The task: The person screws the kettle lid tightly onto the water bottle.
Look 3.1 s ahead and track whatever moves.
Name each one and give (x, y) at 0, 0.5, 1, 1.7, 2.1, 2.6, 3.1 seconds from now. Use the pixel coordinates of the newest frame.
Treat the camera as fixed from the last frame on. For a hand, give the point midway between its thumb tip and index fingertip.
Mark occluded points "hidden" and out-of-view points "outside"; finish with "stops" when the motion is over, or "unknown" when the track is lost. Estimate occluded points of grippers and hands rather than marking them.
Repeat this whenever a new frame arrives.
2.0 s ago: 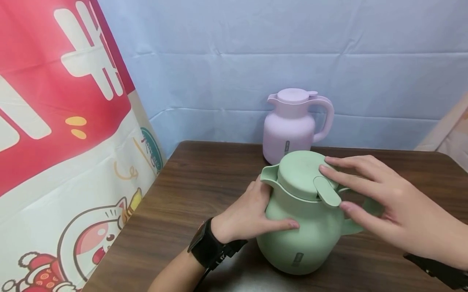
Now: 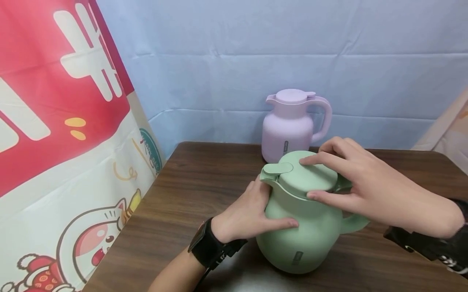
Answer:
right hand: (313, 182) (319, 179) (313, 182) (312, 176) (309, 176) (313, 176) (320, 172)

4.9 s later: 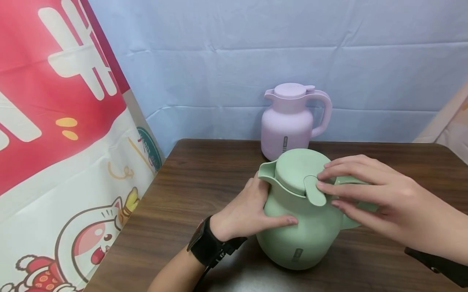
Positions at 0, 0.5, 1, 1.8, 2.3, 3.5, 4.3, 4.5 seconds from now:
right hand: (338, 198) (309, 199) (296, 195) (301, 181) (306, 173) (310, 175) (306, 173) (311, 172)

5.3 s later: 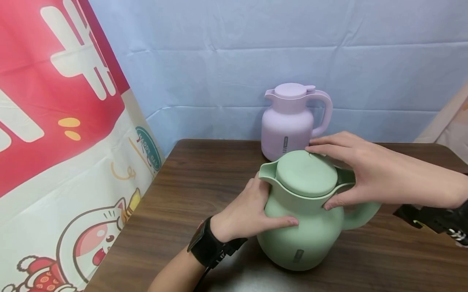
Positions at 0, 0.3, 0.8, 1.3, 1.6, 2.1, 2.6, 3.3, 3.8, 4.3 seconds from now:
green kettle lid: (306, 172) (307, 172) (307, 172) (307, 172) (307, 173) (310, 173) (313, 169) (333, 154) (351, 141) (363, 129)
green kettle body: (301, 222) (301, 223) (301, 223) (302, 223) (302, 222) (305, 224) (307, 219) (324, 204) (339, 188) (350, 175)
left hand: (298, 193) (299, 193) (298, 194) (297, 193) (297, 193) (292, 210) (293, 232) (313, 214) (331, 199) (340, 185)
right hand: (320, 179) (321, 180) (325, 179) (326, 181) (329, 179) (341, 211) (328, 239) (339, 221) (349, 200) (358, 185)

